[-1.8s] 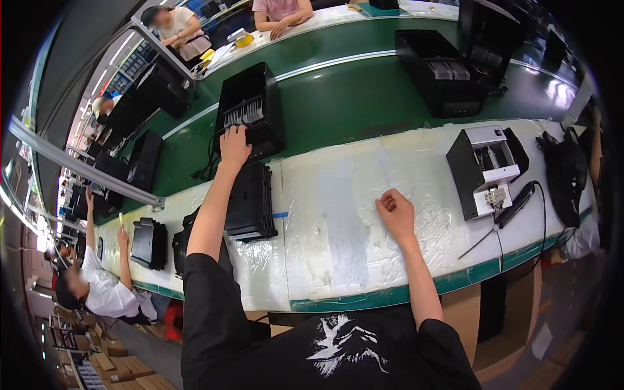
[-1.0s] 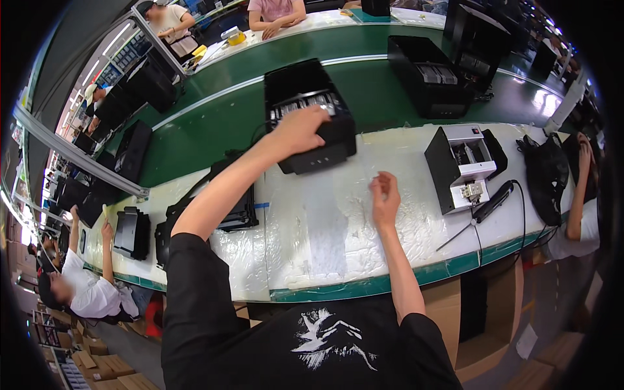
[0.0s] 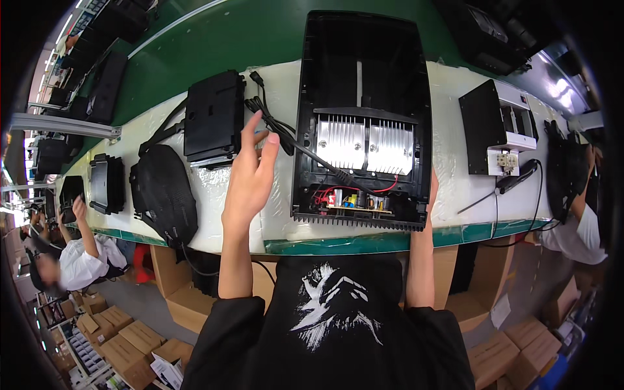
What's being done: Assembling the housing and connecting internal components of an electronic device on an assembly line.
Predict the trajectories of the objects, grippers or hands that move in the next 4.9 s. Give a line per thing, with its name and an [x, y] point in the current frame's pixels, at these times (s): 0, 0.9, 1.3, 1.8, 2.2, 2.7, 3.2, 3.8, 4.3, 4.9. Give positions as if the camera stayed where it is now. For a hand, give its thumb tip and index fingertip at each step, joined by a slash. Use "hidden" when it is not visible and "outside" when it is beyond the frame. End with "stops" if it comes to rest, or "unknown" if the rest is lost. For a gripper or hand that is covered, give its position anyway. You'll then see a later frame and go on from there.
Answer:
bundled black power cord: [273, 122] [298, 53] [406, 66] [476, 62] [573, 175] [489, 261] [428, 247] [434, 244] [431, 241] [431, 259]
left hand: [276, 136]/[259, 117] [381, 120]/[388, 93] [458, 166]/[495, 162] [465, 180]/[504, 182] [435, 201]/[460, 175] [422, 206]/[425, 190] [411, 209]/[408, 195] [395, 213]/[405, 203] [396, 216]/[406, 206] [350, 161]/[355, 138]
right hand: [421, 164]/[413, 151] [473, 142]/[455, 116] [516, 125]/[479, 59] [492, 73]/[457, 35] unknown

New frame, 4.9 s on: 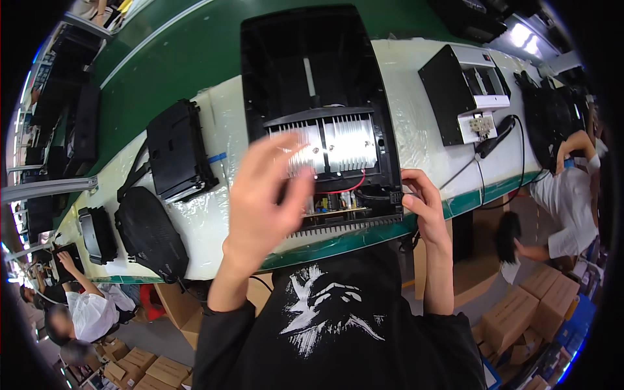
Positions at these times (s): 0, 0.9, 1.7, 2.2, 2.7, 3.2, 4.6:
black device housing with heat sinks: [320, 119] [327, 143] [322, 143] stops
black plastic divider panel: [177, 149] [174, 152] [372, 152] [333, 106] [325, 105] [319, 110] [328, 123]
left hand: [304, 170]/[303, 146] [191, 141]/[142, 134] [329, 214]/[388, 191] [248, 124]/[249, 105] [246, 130]/[245, 115] [240, 133]/[237, 124] [304, 131]/[318, 115]
right hand: [402, 202]/[400, 182] [407, 209]/[408, 186] [414, 180]/[413, 130] [387, 115]/[399, 106] [376, 114]/[382, 85] [373, 116]/[382, 89] [356, 119]/[358, 113]

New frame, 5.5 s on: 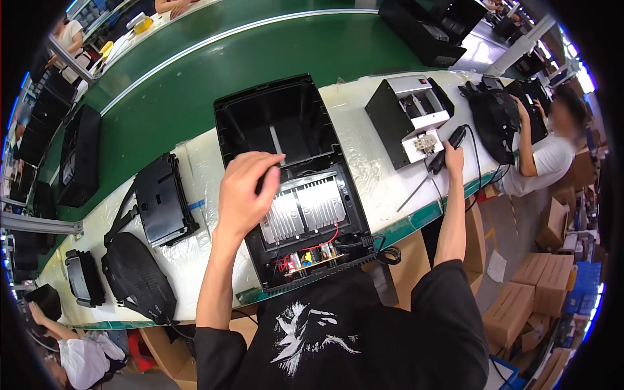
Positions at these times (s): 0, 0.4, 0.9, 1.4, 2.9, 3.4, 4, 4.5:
black electric screwdriver: [447, 150] [541, 190] [522, 163] [478, 65] [461, 305] [458, 299] [548, 283] [527, 172]
left hand: [275, 170]/[280, 159] [252, 234]/[230, 194] [263, 257]/[236, 210] [260, 247]/[238, 201] [259, 248]/[236, 198] [259, 248]/[235, 198] [256, 246]/[232, 199] [258, 246]/[237, 199]
right hand: [444, 141]/[452, 150] [564, 186]/[551, 164] [544, 178]/[514, 139] [480, 49]/[476, 52] [434, 363]/[423, 281] [427, 357]/[471, 262] [554, 346]/[558, 295] [550, 195]/[519, 154]

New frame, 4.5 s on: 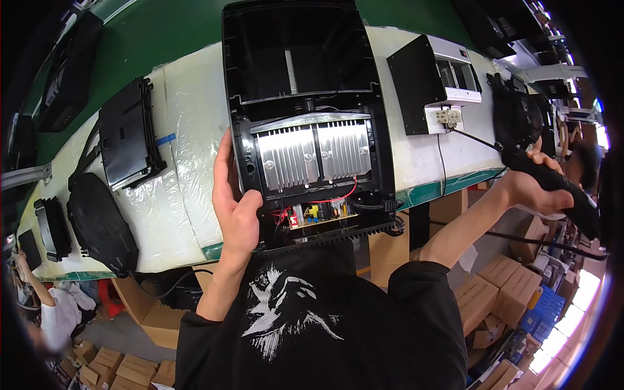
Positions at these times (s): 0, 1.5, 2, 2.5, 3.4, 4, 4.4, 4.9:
black device housing with heat sinks: [307, 119] [300, 123] [297, 123] [299, 126] [281, 130] [305, 134] [312, 148] [309, 172]
black plastic divider panel: [304, 96] [294, 94] [290, 96] [290, 96] [290, 96] [313, 109] [332, 148] [313, 187]
black electric screwdriver: [546, 180] [467, 359] [363, 331] [336, 316] [281, 326] [549, 282] [565, 212] [547, 154]
left hand: [254, 196]/[233, 133] [274, 190]/[242, 135] [276, 191]/[245, 135] [276, 190]/[245, 135] [277, 189]/[242, 143] [231, 132]/[266, 78] [299, 63]/[328, 71] [354, 108]/[369, 127]

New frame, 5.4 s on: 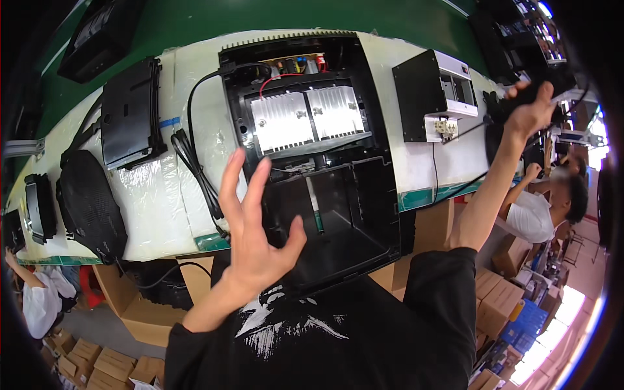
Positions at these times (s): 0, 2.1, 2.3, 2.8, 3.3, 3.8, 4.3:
black device housing with heat sinks: [312, 161] [298, 161] [295, 155] [295, 153] [293, 154] [295, 155] [303, 155]
black plastic divider panel: [314, 175] [314, 175] [298, 167] [304, 174] [304, 174] [303, 175] [308, 166]
black electric screwdriver: [527, 99] hidden [522, 233] [469, 208] [454, 196] [442, 187] [507, 227]
left hand: [292, 214]/[273, 158] [242, 225]/[223, 152] [239, 228]/[221, 159] [238, 240]/[216, 176] [240, 235]/[214, 183] [241, 236]/[216, 188] [245, 230]/[226, 162]

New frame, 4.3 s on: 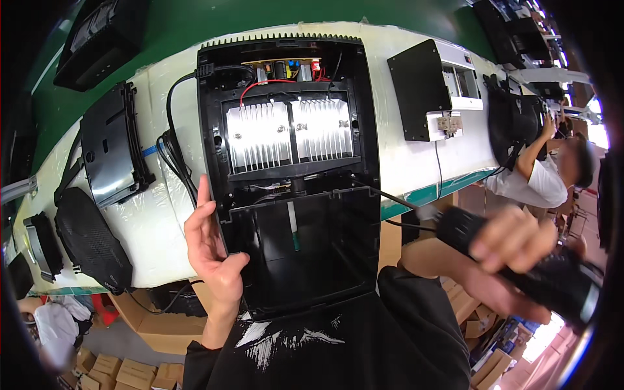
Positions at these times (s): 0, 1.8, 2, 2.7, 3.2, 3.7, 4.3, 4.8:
black device housing with heat sinks: [293, 180] [284, 185] [277, 189] [269, 178] [261, 178] [231, 186] [235, 191] [283, 177]
black plastic divider panel: [297, 198] [297, 190] [298, 190] [286, 201] [287, 203] hidden hidden [299, 184]
black electric screwdriver: [512, 258] hidden [533, 291] [201, 263] [212, 290] [196, 298] [245, 313] [560, 236]
left hand: [244, 262]/[211, 199] [242, 247]/[208, 187] [246, 250]/[212, 191] [245, 252]/[220, 201] [249, 252]/[225, 200] [254, 244]/[224, 202] stops

